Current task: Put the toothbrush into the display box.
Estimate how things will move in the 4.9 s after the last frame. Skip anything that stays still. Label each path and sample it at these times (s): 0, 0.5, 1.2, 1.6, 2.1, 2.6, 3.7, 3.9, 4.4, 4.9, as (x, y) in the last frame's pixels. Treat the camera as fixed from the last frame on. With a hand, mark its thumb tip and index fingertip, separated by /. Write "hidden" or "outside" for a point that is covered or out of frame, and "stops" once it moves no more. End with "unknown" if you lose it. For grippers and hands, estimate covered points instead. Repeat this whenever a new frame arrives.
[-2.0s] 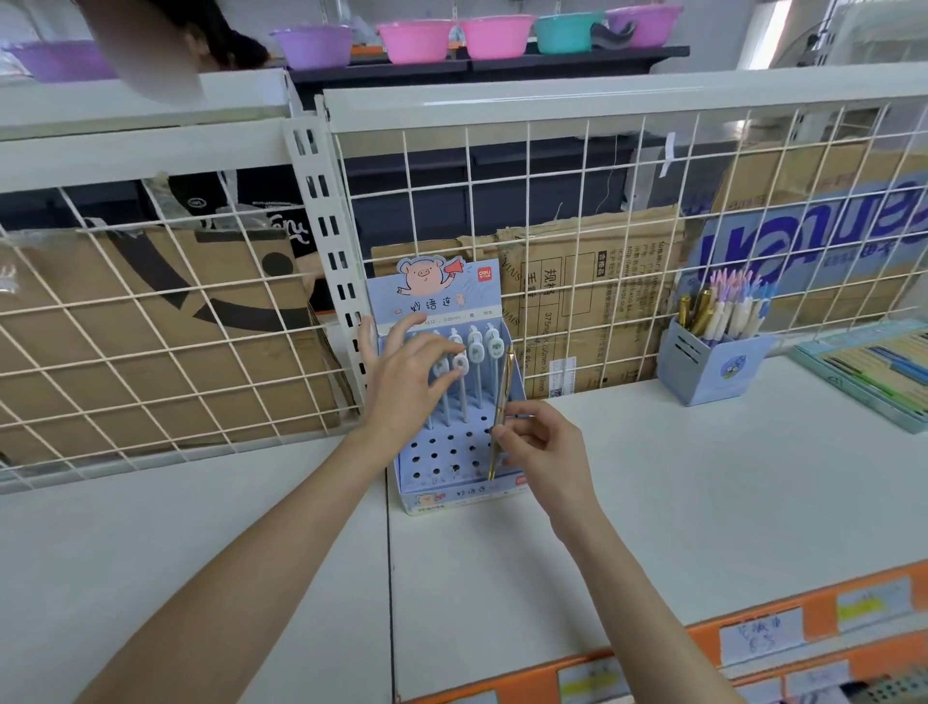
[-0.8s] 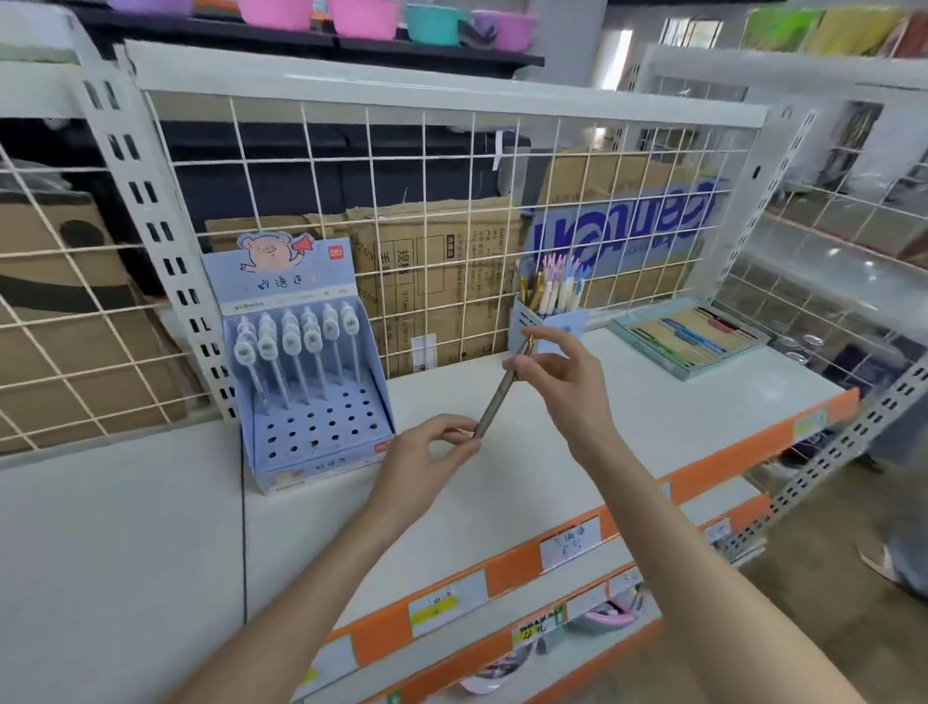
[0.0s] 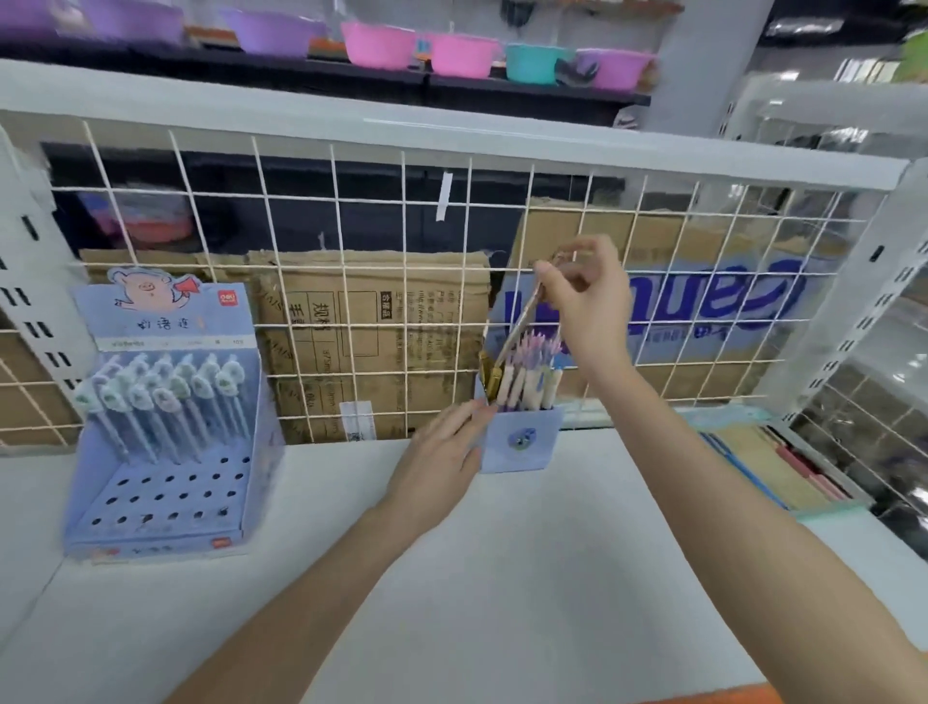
gold metallic pen: (519, 325) (505, 341) (495, 368) (497, 371) stops
left hand: (478, 441)/(491, 408) (469, 445)/(495, 411) (467, 451)/(495, 412) (467, 447)/(498, 399) (469, 441)/(497, 391) (464, 462)/(495, 409) (485, 367)/(482, 351) (478, 354)/(481, 336) (490, 356)/(499, 326) (482, 371)/(481, 350)
right hand: (540, 262)/(561, 252) (500, 304)/(517, 302) (496, 341)/(495, 345) (534, 346)/(489, 334) (515, 343)/(493, 342) (488, 375)/(486, 362) (500, 338)/(492, 349) (509, 335)/(497, 344) (510, 338)/(498, 337) (515, 363)/(514, 356)

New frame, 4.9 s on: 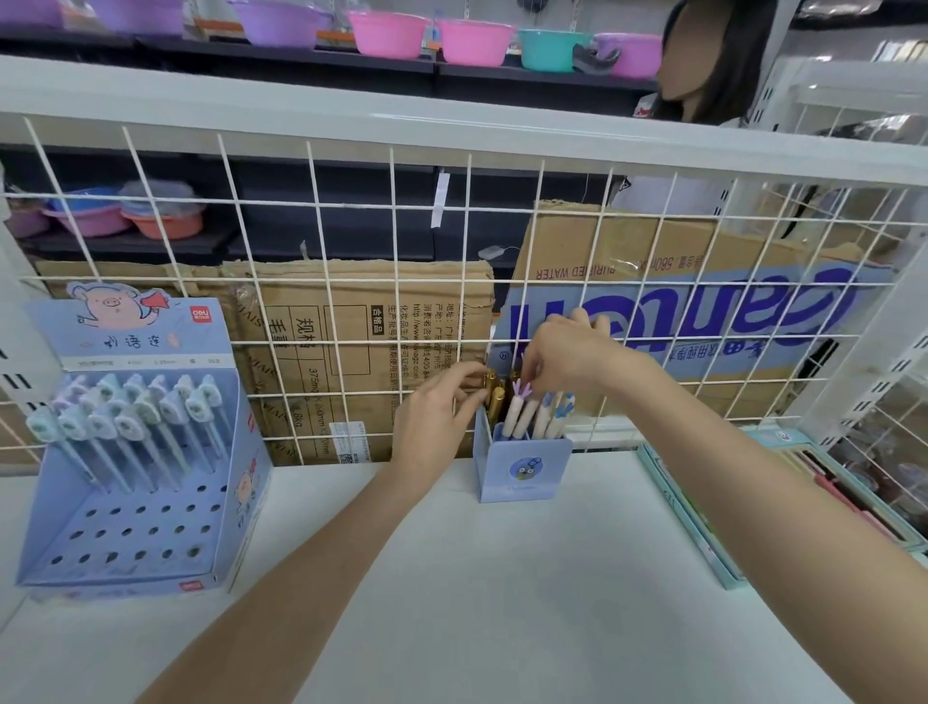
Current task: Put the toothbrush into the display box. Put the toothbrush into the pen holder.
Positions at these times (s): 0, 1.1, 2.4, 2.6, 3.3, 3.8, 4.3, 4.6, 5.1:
left hand: (483, 392)/(482, 370) (476, 397)/(483, 378) outside outside outside outside outside outside outside
right hand: (520, 385)/(520, 376) (523, 349)/(501, 352) (129, 543)/(81, 483) outside outside outside outside outside outside

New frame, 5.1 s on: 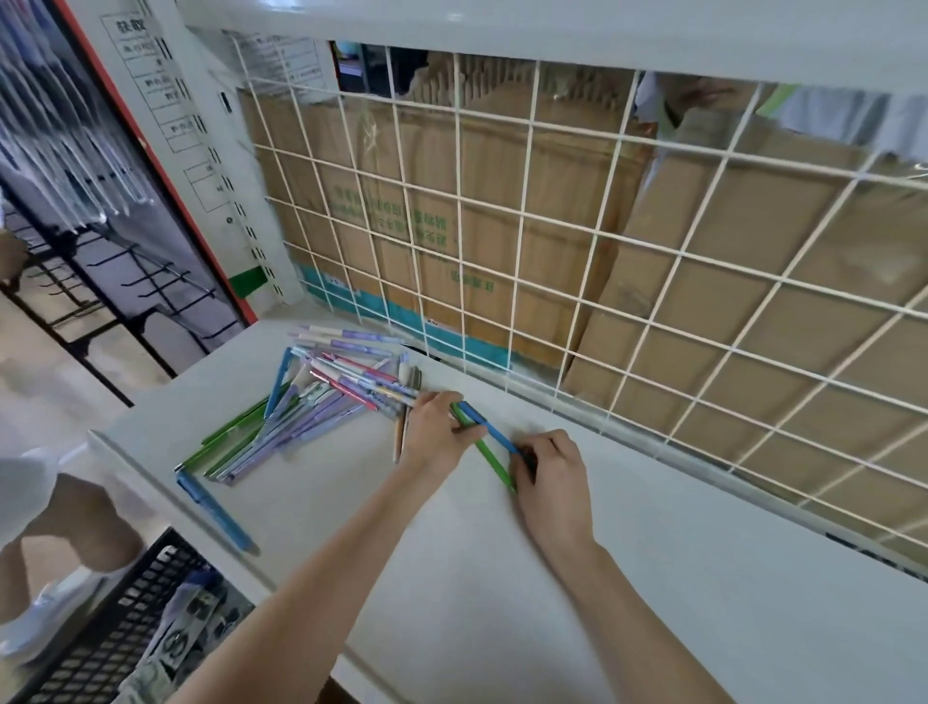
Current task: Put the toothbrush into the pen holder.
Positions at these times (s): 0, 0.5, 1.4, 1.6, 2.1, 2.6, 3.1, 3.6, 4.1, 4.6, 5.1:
green pen: (484, 450) (491, 448) (542, 580) outside hidden hidden hidden hidden hidden hidden hidden
blue pen: (490, 430) (506, 436) (607, 608) outside hidden hidden hidden hidden hidden hidden hidden
left hand: (484, 424)/(459, 397) (483, 423)/(474, 398) (569, 539)/(572, 490) (672, 666)/(688, 595) unknown
right hand: (522, 465)/(513, 449) (545, 474)/(532, 446) (582, 658)/(596, 635) outside unknown

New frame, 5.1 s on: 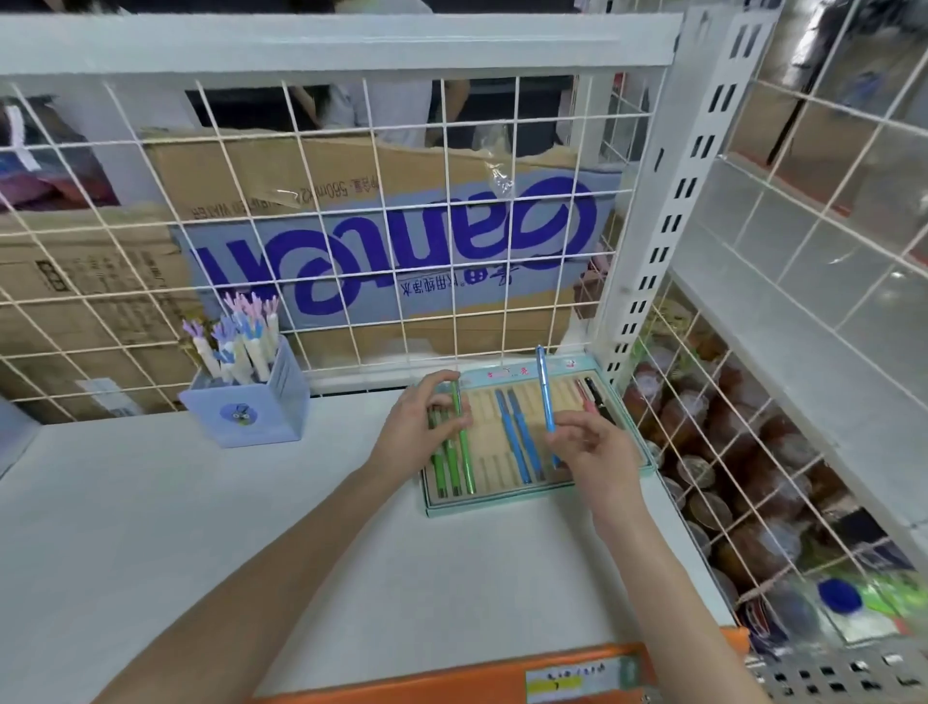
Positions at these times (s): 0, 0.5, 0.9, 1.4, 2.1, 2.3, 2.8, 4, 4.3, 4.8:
blue pen: (548, 405) (538, 399) (534, 400) (541, 399) (551, 399) (539, 409) (531, 433) stops
left hand: (469, 417)/(461, 378) (472, 426)/(459, 382) (474, 429)/(460, 385) (477, 431)/(461, 388) (528, 459)/(522, 415) (534, 491)/(520, 450) (530, 491)/(510, 456) (551, 497)/(539, 461) (550, 481)/(539, 460) (551, 491)/(539, 458)
right hand: (552, 440)/(552, 423) (537, 430)/(540, 413) (534, 431)/(536, 414) (538, 433)/(541, 417) (558, 432)/(555, 419) (541, 437)/(544, 427) (540, 444)/(541, 434) (557, 413)/(521, 374) (556, 420)/(522, 379) (550, 422)/(522, 379)

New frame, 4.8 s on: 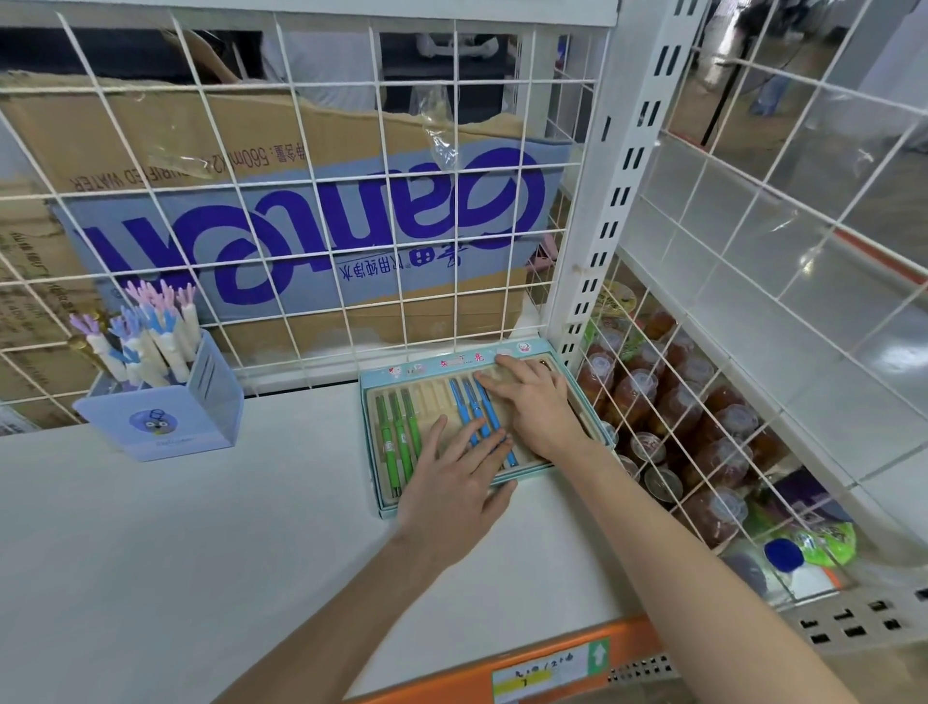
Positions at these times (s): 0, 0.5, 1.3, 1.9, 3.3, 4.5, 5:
left hand: (510, 478)/(496, 446) (511, 478)/(501, 442) (462, 449)/(462, 416) outside unknown
right hand: (506, 408)/(476, 365) (503, 405)/(473, 368) (529, 384)/(487, 350) outside outside outside outside

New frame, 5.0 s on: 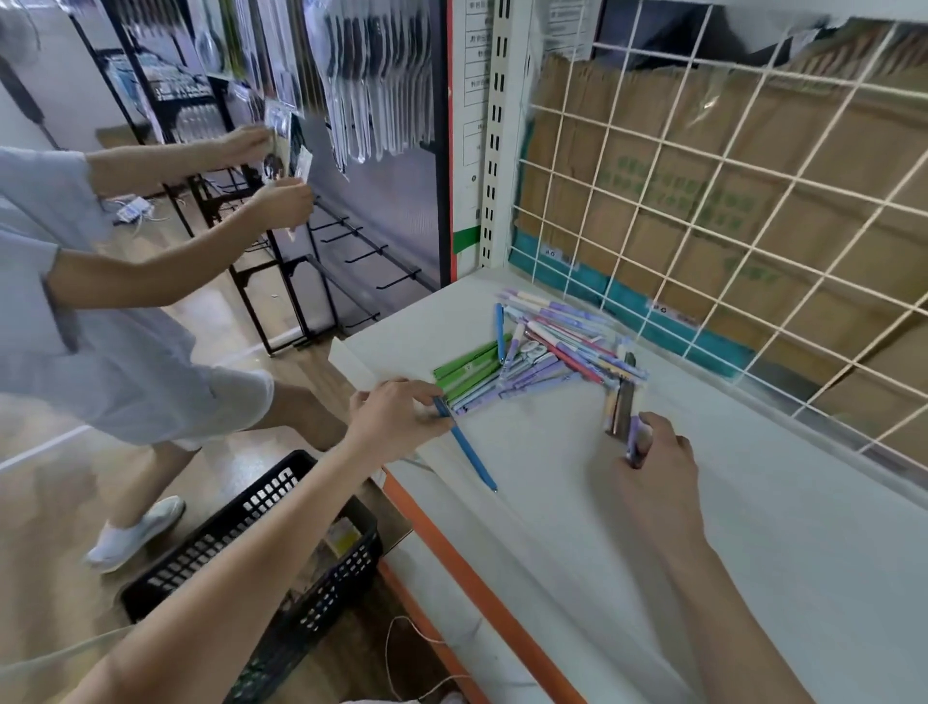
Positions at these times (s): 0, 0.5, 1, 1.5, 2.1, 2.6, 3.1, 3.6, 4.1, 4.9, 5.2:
blue pen: (467, 446) (497, 396) (591, 399) (910, 533) hidden hidden hidden hidden hidden hidden hidden
purple and white pen: (635, 433) (638, 434) (680, 456) outside hidden hidden hidden hidden hidden hidden hidden
left hand: (453, 407)/(442, 383) (456, 391)/(453, 383) (566, 351)/(575, 336) (872, 452)/(887, 438) unknown
right hand: (629, 460)/(633, 410) (629, 463)/(636, 421) (672, 458)/(680, 495) outside unknown

